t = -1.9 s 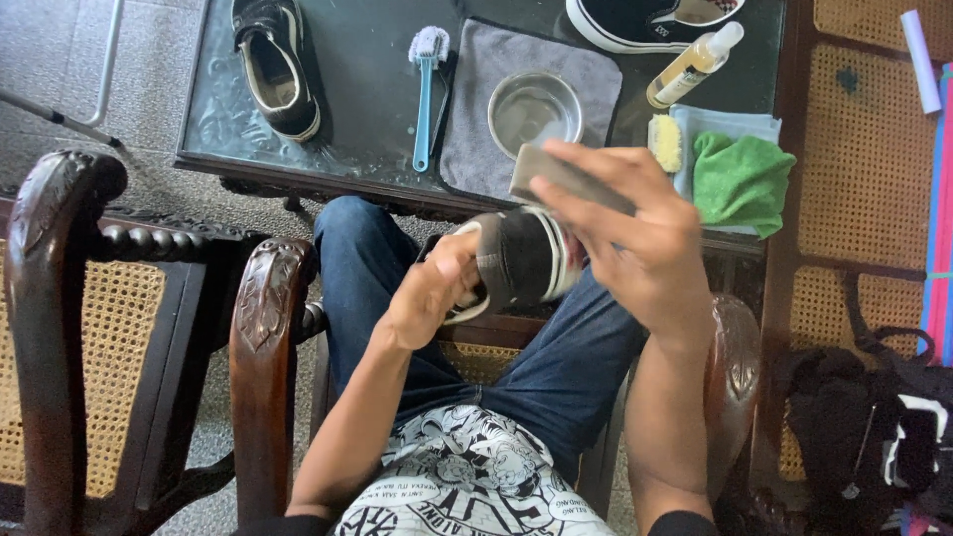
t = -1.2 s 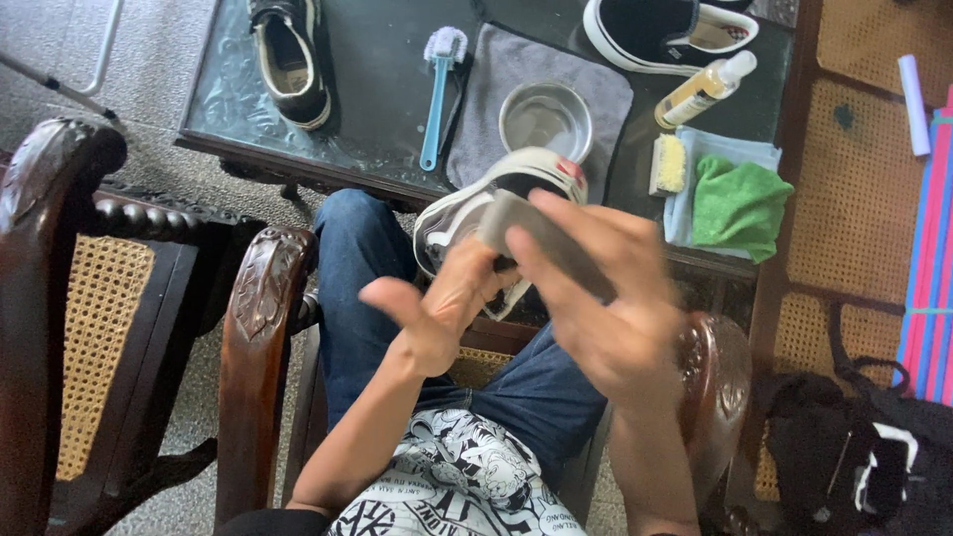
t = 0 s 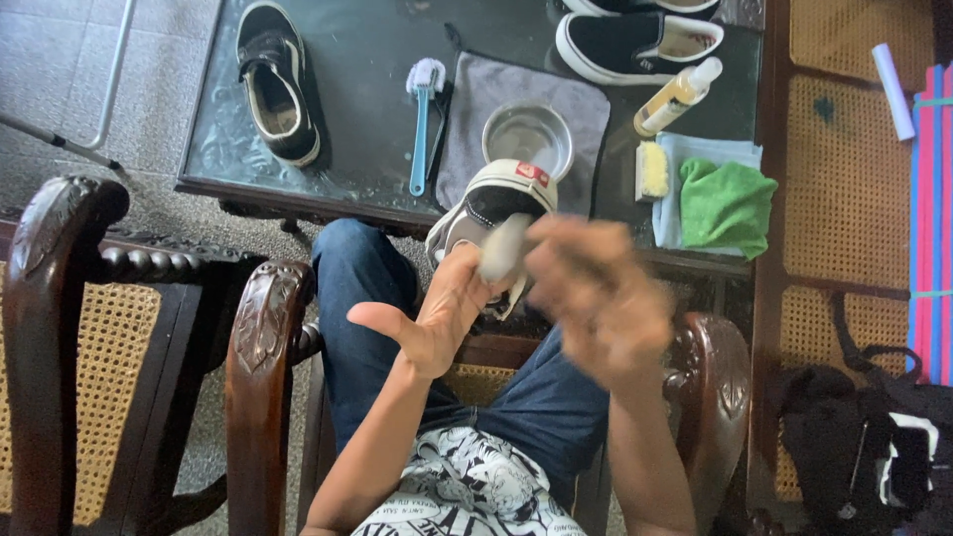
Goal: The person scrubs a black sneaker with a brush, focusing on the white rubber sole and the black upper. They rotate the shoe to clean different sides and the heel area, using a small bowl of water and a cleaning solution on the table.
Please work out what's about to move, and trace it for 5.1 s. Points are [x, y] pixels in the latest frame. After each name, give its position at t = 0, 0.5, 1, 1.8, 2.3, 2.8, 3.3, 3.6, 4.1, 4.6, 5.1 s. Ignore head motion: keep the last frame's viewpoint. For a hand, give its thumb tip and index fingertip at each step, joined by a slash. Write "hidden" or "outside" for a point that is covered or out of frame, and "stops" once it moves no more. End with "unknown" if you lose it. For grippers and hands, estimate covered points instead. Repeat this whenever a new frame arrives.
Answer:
black velcro-strap sneaker with white sole: [494, 220] [481, 208] [443, 215] [440, 197] [457, 204] [459, 206] [458, 208] [459, 206] [477, 241] [499, 252] [466, 224]
gray block brush with pale bristles: [529, 261] [519, 284] [537, 236] [536, 229] [526, 235] [567, 234] [535, 254] [582, 238] [567, 272] [567, 265] [514, 292]
left hand: [355, 319]/[509, 267] [304, 322]/[463, 223] [423, 247]/[408, 203] [412, 224]/[395, 190] [392, 244]/[386, 224] [403, 235]/[394, 206] [400, 235]/[391, 211] [390, 230]/[382, 202] [465, 316]/[469, 318] [477, 338]/[485, 339] [451, 278]/[458, 264]
right hand: [553, 276]/[549, 233] [512, 302]/[505, 292] [532, 250]/[552, 217] [533, 252]/[564, 214] [511, 256]/[532, 228] [553, 243]/[601, 202] [518, 270]/[569, 229] [570, 241]/[613, 211] [607, 227]/[558, 255] [545, 278]/[520, 248] [526, 303]/[511, 264]

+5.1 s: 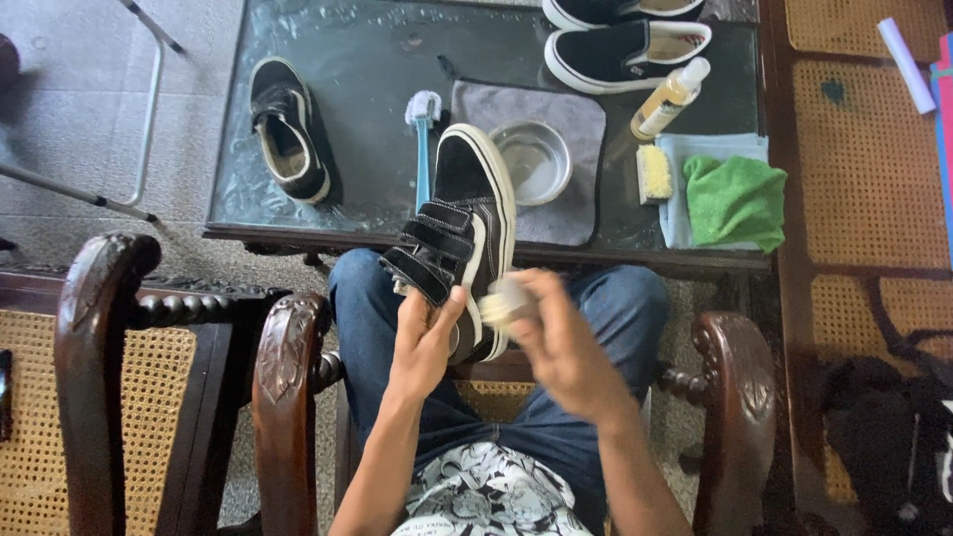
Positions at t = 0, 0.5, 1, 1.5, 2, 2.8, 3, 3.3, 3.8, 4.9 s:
black velcro-strap sneaker with white sole: [465, 243] [482, 280] [478, 274] [482, 272] [504, 275] [496, 311] [497, 302] [485, 308] [489, 277] [503, 260]
gray block brush with pale bristles: [509, 305] [543, 260] [535, 260] [552, 251] [562, 223] [552, 242] [487, 284] [517, 257] [465, 295] [491, 263]
left hand: [454, 296]/[460, 282] [464, 300]/[464, 278] [434, 310]/[451, 307] [447, 326]/[463, 321] [500, 357]/[511, 308] [501, 382]/[520, 354] [488, 384]/[505, 362] [480, 375]/[502, 355] [475, 361]/[495, 342] [482, 359]/[494, 340]
right hand: [520, 316]/[506, 278] [533, 276]/[549, 227] [531, 268]/[533, 241] [541, 263]/[551, 231] [542, 230]/[560, 188] [532, 248]/[536, 211] [476, 303]/[463, 269] [497, 260]/[498, 231] [453, 306]/[448, 281] [469, 273]/[479, 240]

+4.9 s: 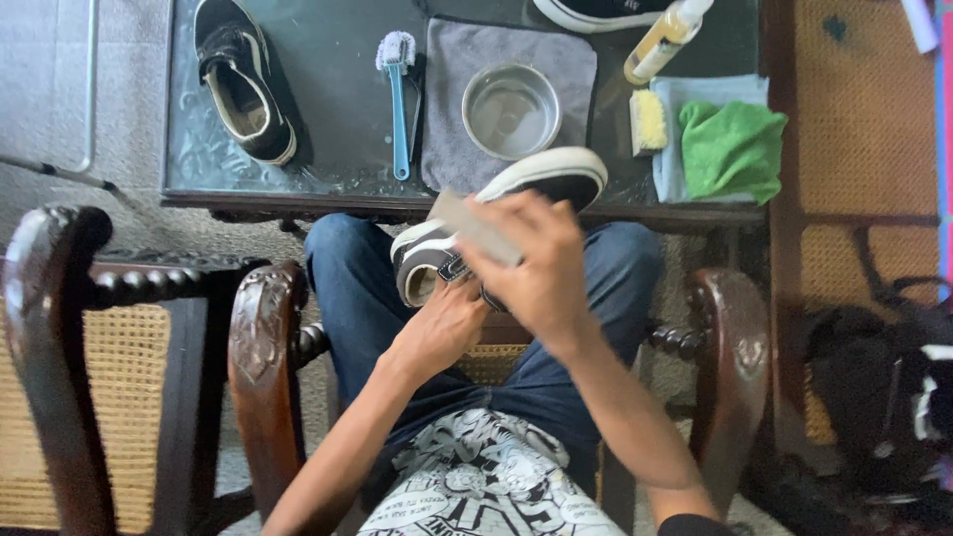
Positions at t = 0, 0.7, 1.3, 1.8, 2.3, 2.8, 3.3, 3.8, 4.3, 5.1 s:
black velcro-strap sneaker with white sole: [491, 223] [491, 221] [518, 215] [466, 222] [441, 228] [434, 234] [444, 230] [443, 229] [425, 229] [444, 219]
gray block brush with pale bristles: [479, 229] [613, 216] [660, 227] [547, 242] [470, 275] [467, 268] [482, 251] [485, 257] [516, 241] [517, 228]
left hand: [473, 327]/[485, 308] [463, 297]/[474, 293] [399, 202]/[440, 184] [480, 256]/[488, 228] [420, 261]/[489, 225] [418, 268]/[495, 242] [358, 255]/[439, 214] [365, 255]/[428, 225] [340, 253]/[397, 210] [462, 240]/[435, 197]
right hand: [455, 241]/[465, 204] [549, 196]/[606, 175] [604, 221]/[648, 203] [526, 253]/[565, 211] [467, 286]/[464, 230] [464, 282]/[468, 224] [476, 266]/[491, 210] [467, 275]/[477, 229] [497, 252]/[528, 209] [504, 247]/[537, 204]

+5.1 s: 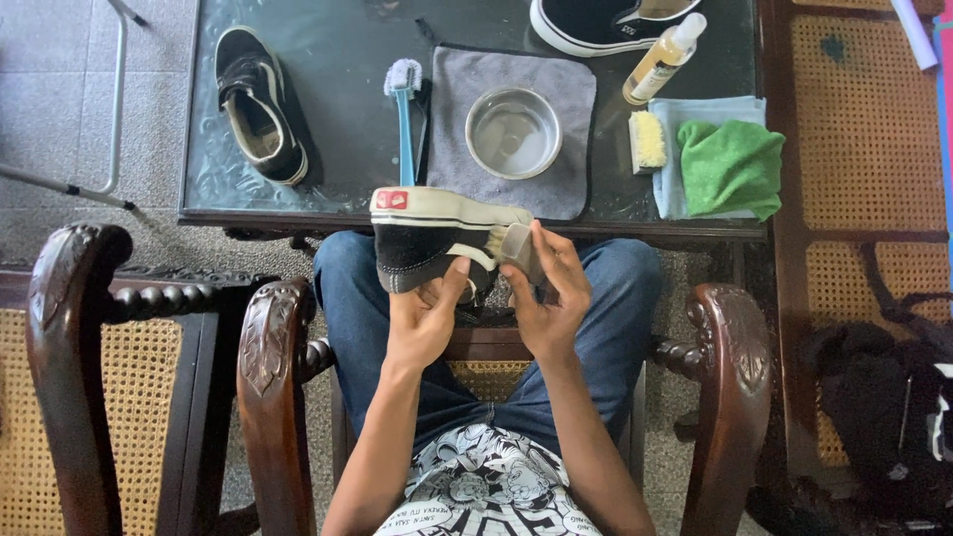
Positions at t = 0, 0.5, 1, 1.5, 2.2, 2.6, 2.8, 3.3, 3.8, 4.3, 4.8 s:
black velcro-strap sneaker with white sole: [447, 238] [451, 234] [425, 235] [438, 244] [452, 253] [441, 252] [449, 252] [461, 246] [459, 248] [471, 248] [490, 259]
gray block brush with pale bristles: [517, 247] [516, 253] [554, 235] [550, 254] [545, 270] [563, 235] [510, 280] [513, 272] [492, 259] [501, 268] [483, 269]
left hand: [464, 258]/[438, 217] [456, 256]/[455, 242] [399, 253]/[395, 243] [418, 257]/[415, 248] [475, 279]/[470, 250] [474, 279]/[460, 256] [451, 274]/[454, 254] [385, 254]/[427, 247] [423, 279]/[469, 298] [366, 267]/[447, 252] [375, 262]/[434, 250]
right hand: [505, 265]/[536, 224] [504, 266]/[544, 223] [549, 243]/[581, 205] [533, 275]/[571, 217] [538, 281]/[543, 246] [551, 233]/[549, 208] [477, 292]/[491, 243] [472, 283]/[495, 234] [432, 268]/[476, 202] [445, 282]/[471, 222] [436, 288]/[436, 239]

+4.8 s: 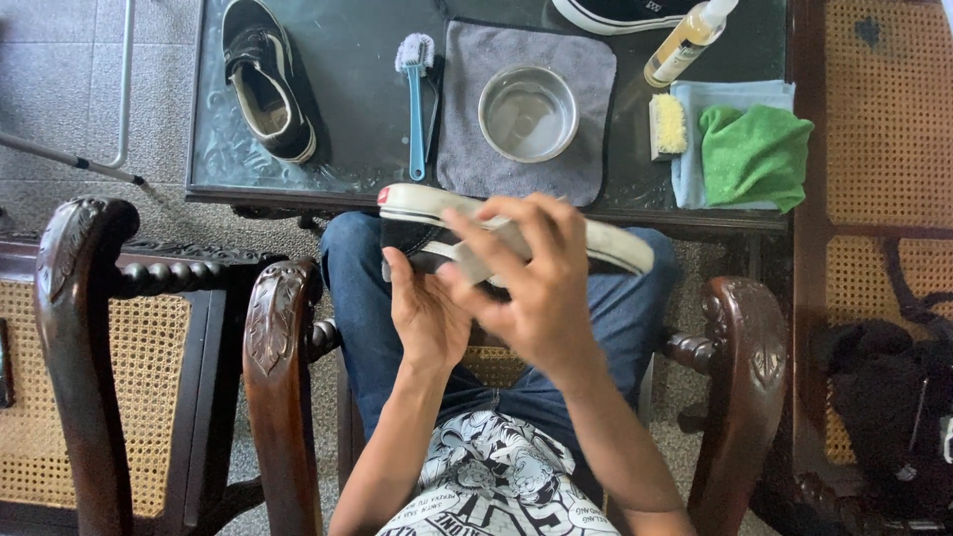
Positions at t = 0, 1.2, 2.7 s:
black velcro-strap sneaker with white sole: [499, 241] [457, 235] [462, 214]
gray block brush with pale bristles: [491, 252] [522, 266] [588, 208]
left hand: [380, 240]/[441, 230] [386, 279]/[435, 229] [348, 243]/[414, 221]
right hand: [442, 269]/[443, 218] [496, 269]/[524, 216] [566, 199]/[581, 170]

